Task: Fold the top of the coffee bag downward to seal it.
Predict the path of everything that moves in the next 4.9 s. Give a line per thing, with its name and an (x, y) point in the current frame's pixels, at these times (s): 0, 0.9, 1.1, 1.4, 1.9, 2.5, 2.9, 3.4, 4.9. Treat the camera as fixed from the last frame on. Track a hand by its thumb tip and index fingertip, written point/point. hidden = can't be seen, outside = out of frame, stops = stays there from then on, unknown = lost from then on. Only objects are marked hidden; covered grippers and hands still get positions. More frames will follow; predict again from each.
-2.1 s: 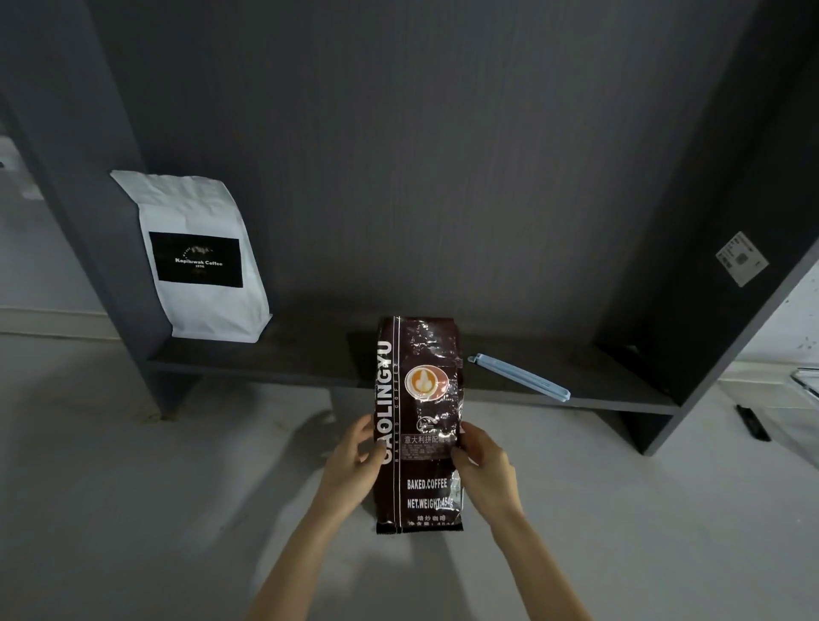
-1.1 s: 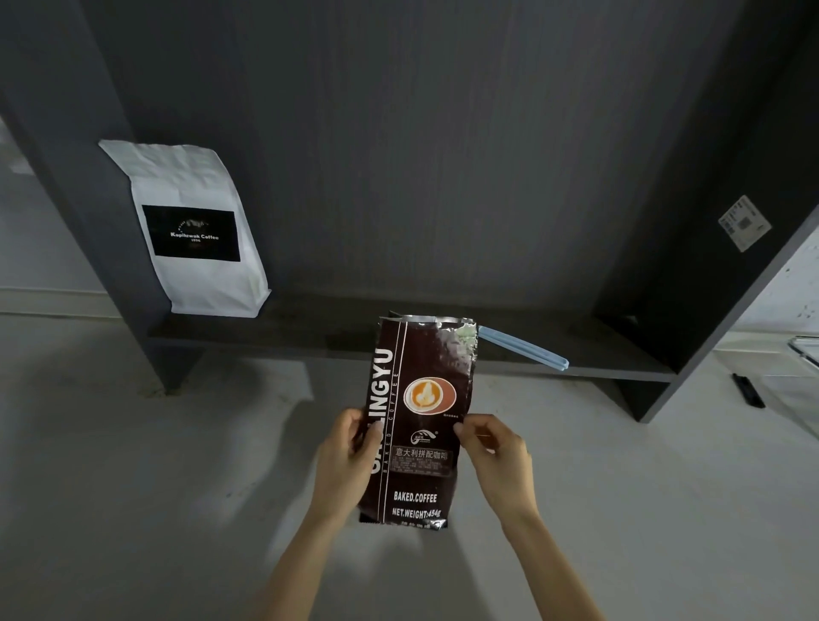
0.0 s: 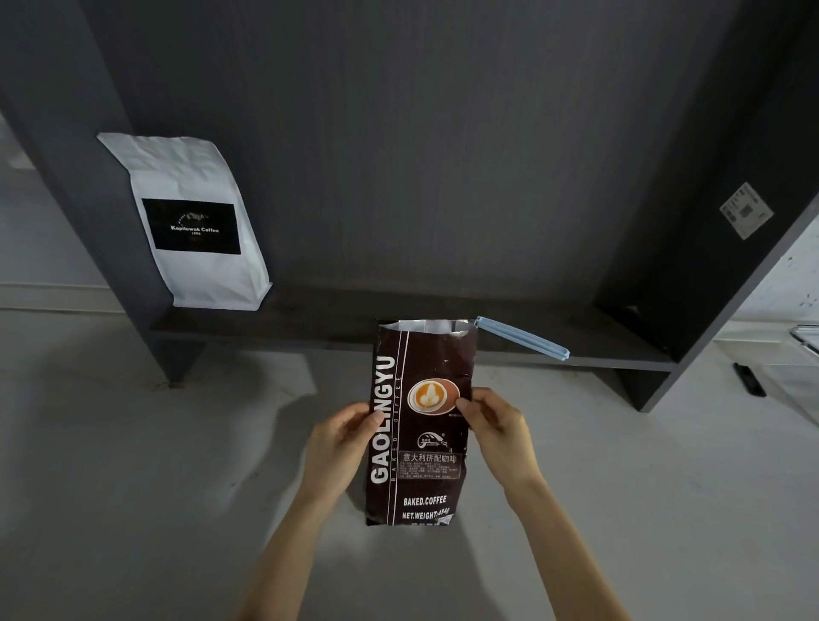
dark brown coffee bag: (420, 433) (419, 452) (419, 458) (419, 457) (418, 455) (422, 459) (434, 437) (435, 426) (422, 399)
left hand: (382, 414)/(389, 414) (376, 400)/(395, 381) (369, 403)/(394, 384) (383, 387)/(400, 384) (396, 413)/(397, 397) (396, 429)/(404, 411) (411, 408)/(418, 396) (413, 387)/(422, 383) (397, 341)/(383, 334)
right hand: (458, 399)/(453, 405) (474, 407)/(469, 394) (487, 405)/(467, 404) (471, 401)/(467, 409) (450, 425)/(453, 404) (453, 431)/(461, 437) (470, 408)/(477, 420) (472, 402)/(479, 408) (471, 350)/(472, 342)

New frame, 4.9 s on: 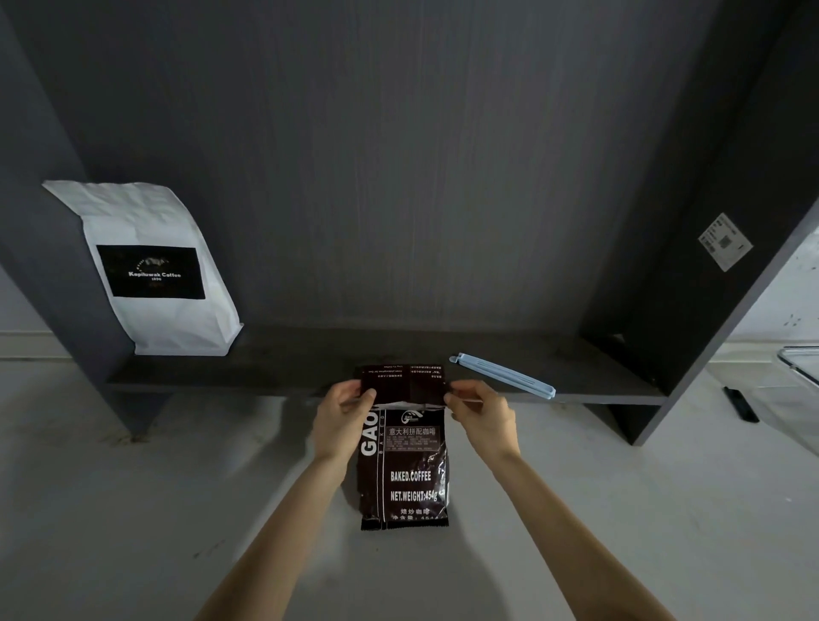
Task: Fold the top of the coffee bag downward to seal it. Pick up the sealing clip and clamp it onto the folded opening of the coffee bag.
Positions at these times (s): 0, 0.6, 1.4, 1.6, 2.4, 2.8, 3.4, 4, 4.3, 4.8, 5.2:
light blue sealing clip: (504, 375) (499, 370) (513, 354) (493, 351) (389, 414) (395, 428) (385, 433) (393, 408) (459, 373) (487, 380) (483, 394)
left hand: (373, 387)/(360, 378) (469, 339)/(471, 325) (483, 336)/(489, 327) (475, 334)/(487, 322) (355, 399)/(363, 379) (347, 391)/(362, 395) (328, 392)/(348, 397) (310, 367)/(344, 367) (347, 342)/(352, 344) (376, 381)/(359, 359) (381, 420)/(385, 414)
right hand: (452, 393)/(453, 384) (530, 381)/(527, 362) (536, 363)/(535, 352) (500, 361)/(502, 349) (412, 423)/(398, 411) (391, 446)/(388, 414) (389, 451)/(381, 429) (458, 436)/(445, 436) (515, 408)/(502, 404) (541, 416)/(528, 416) (532, 428)/(521, 423)

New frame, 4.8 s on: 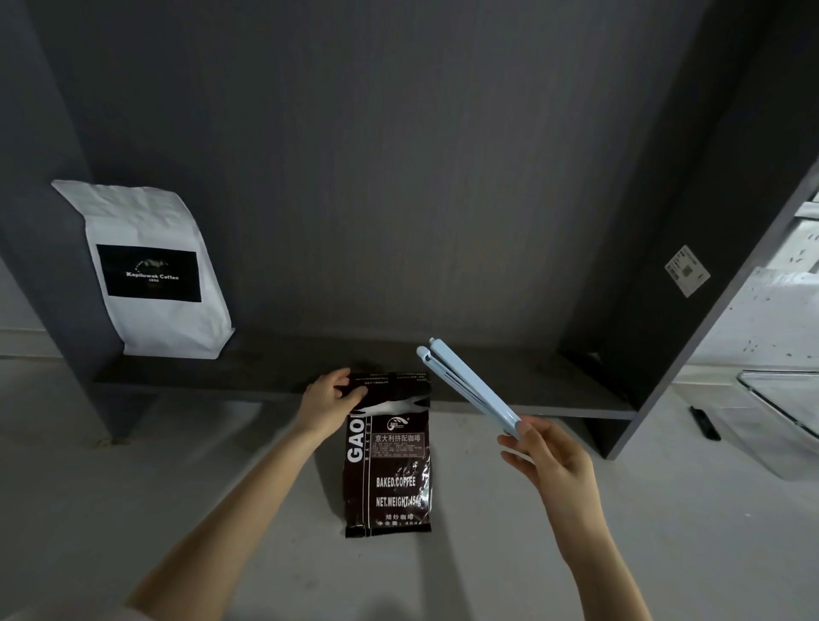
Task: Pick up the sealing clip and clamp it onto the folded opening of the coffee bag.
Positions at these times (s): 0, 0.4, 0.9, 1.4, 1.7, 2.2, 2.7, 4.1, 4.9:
dark brown coffee bag: (388, 451) (394, 465) (392, 473) (395, 480) (395, 478) (396, 479) (397, 481) (396, 485) (396, 471)
light blue sealing clip: (472, 388) (468, 402) (439, 405) (399, 415) (394, 424) (392, 429) (391, 430) (392, 434) (389, 411)
left hand: (365, 388)/(349, 367) (369, 425)/(373, 419) (361, 437)/(366, 431) (365, 450)/(370, 442) (367, 448)/(371, 439) (370, 450)/(376, 442) (370, 453)/(377, 443) (352, 427)/(351, 433) (370, 489)/(363, 456)
right hand: (521, 423)/(509, 422) (512, 434)/(502, 429) (483, 425)/(476, 419) (451, 425)/(445, 418) (443, 426)/(439, 407) (446, 427)/(439, 416) (445, 427)/(441, 416) (448, 432)/(442, 420) (425, 506)/(425, 465)

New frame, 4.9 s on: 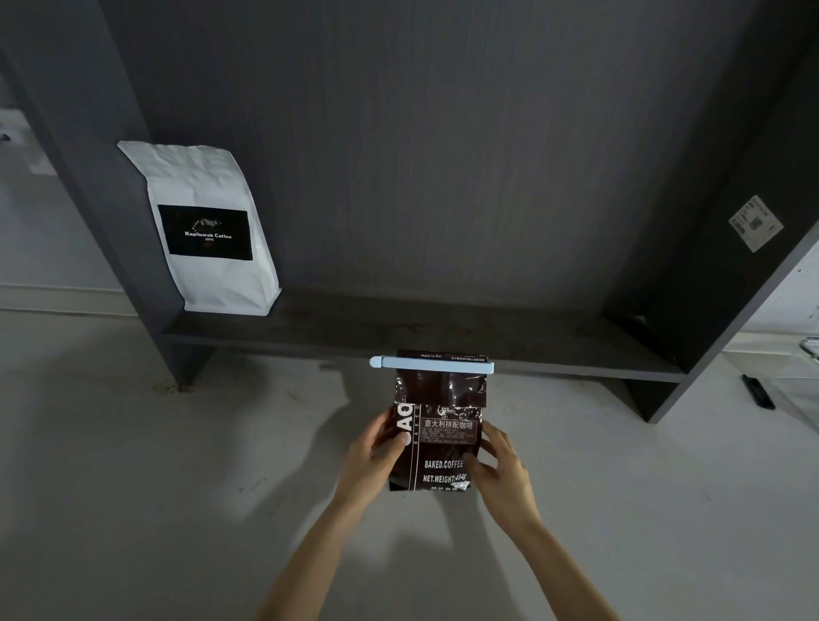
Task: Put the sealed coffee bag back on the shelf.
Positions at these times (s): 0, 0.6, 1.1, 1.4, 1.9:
dark brown coffee bag: (438, 423) (413, 401) (340, 280) (320, 251) (315, 258)
light blue sealing clip: (433, 365) (409, 340) (327, 214) (313, 191) (306, 201)
left hand: (415, 434)/(407, 406) (378, 412)/(374, 394) (302, 289)/(294, 273) (285, 261)/(279, 248) (289, 276)/(294, 257)
right hand: (467, 454)/(467, 417) (446, 431)/(442, 394) (371, 298)/(367, 272) (355, 273)/(347, 263) (335, 293)/(339, 248)

